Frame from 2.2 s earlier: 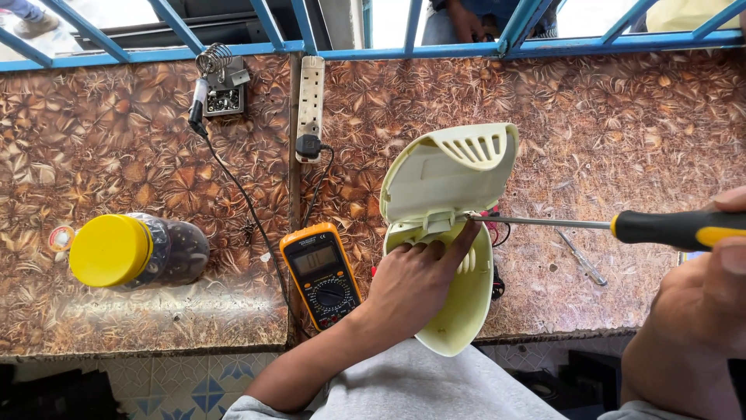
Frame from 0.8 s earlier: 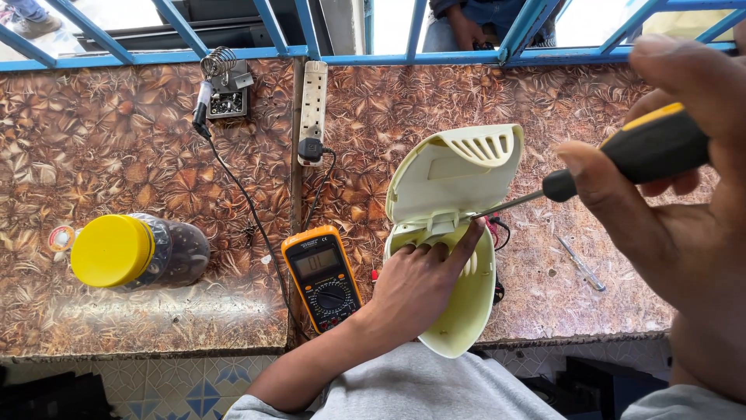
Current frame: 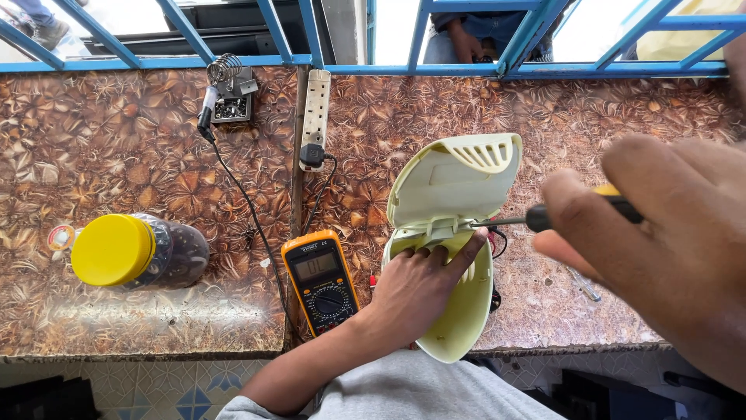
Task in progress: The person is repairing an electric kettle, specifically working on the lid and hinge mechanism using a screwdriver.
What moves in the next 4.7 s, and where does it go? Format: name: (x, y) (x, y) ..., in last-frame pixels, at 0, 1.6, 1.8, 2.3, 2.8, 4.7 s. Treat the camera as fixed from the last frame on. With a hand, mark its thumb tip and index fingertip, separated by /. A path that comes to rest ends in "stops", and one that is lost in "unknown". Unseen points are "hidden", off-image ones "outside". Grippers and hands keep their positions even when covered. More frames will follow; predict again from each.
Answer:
black and yellow screwdriver: (548, 216) (566, 226) (568, 208) (569, 212) (568, 208) (572, 207)
right hand: (529, 235)/(564, 179) (607, 263)/(558, 188) (558, 270)/(574, 136) (576, 212)/(576, 157) (541, 228)/(592, 161) (580, 168)/(652, 196)

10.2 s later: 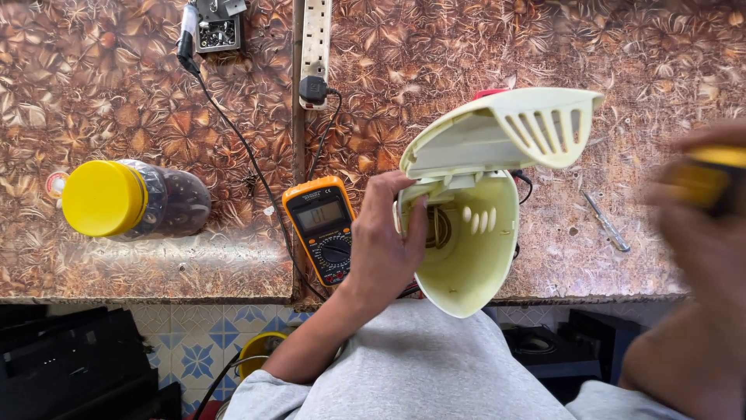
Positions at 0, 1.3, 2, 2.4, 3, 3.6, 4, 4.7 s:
black and yellow screwdriver: (705, 187) hidden (539, 184) (589, 251) (634, 282) (674, 309) (709, 332) (459, 259)
small metal screw: hidden hidden hidden hidden hidden hidden (440, 280) (373, 241)
left hand: (412, 198)/(409, 180) (413, 180)/(399, 183) (408, 200)/(390, 180) (250, 105)/(257, 94) (274, 93)/(278, 103) (277, 125)/(287, 118) (431, 286)/(439, 277) (389, 248)/(402, 236)
right hand: (609, 186)/(615, 149) (482, 193)/(503, 151) (485, 176)/(521, 172) (541, 207)/(560, 192) (606, 239)/(617, 224) unknown

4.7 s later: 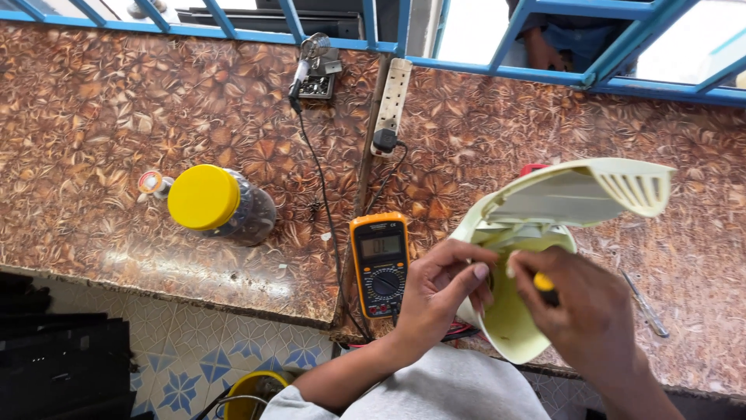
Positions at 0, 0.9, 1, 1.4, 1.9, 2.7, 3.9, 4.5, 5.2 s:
black and yellow screwdriver: (545, 288) (503, 244) (503, 243) (502, 251) (517, 260) (613, 345) (560, 310) (554, 312) (593, 291)
small metal screw: (469, 261) hidden hidden hidden hidden hidden hidden hidden (488, 222)
left hand: (487, 268)/(494, 261) (471, 231)/(479, 217) (472, 230)/(480, 216) (477, 231)/(481, 219) (490, 228)/(486, 221) (489, 246)/(488, 238) (479, 218)/(478, 216) (487, 223)/(479, 222) (489, 228)/(485, 218)
right hand: (512, 269)/(520, 265) (495, 225)/(497, 220) (494, 225)/(495, 219) (495, 233)/(494, 227) (499, 242)/(497, 222) (490, 255)/(490, 243) (523, 293)/(526, 284) (517, 299)/(520, 292) unknown

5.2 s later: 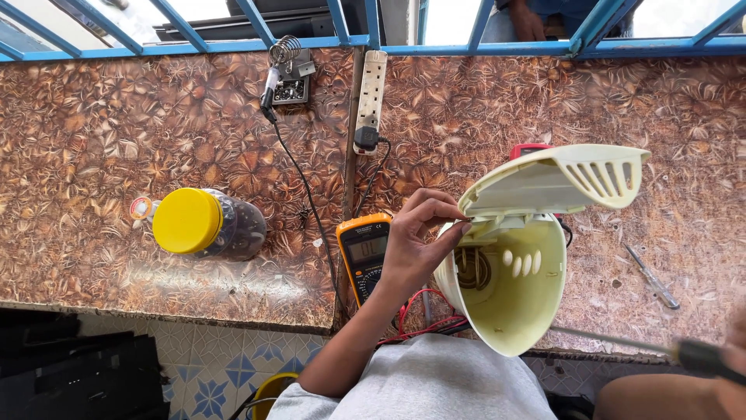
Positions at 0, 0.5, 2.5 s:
black and yellow screwdriver: (582, 284) (617, 263) hidden

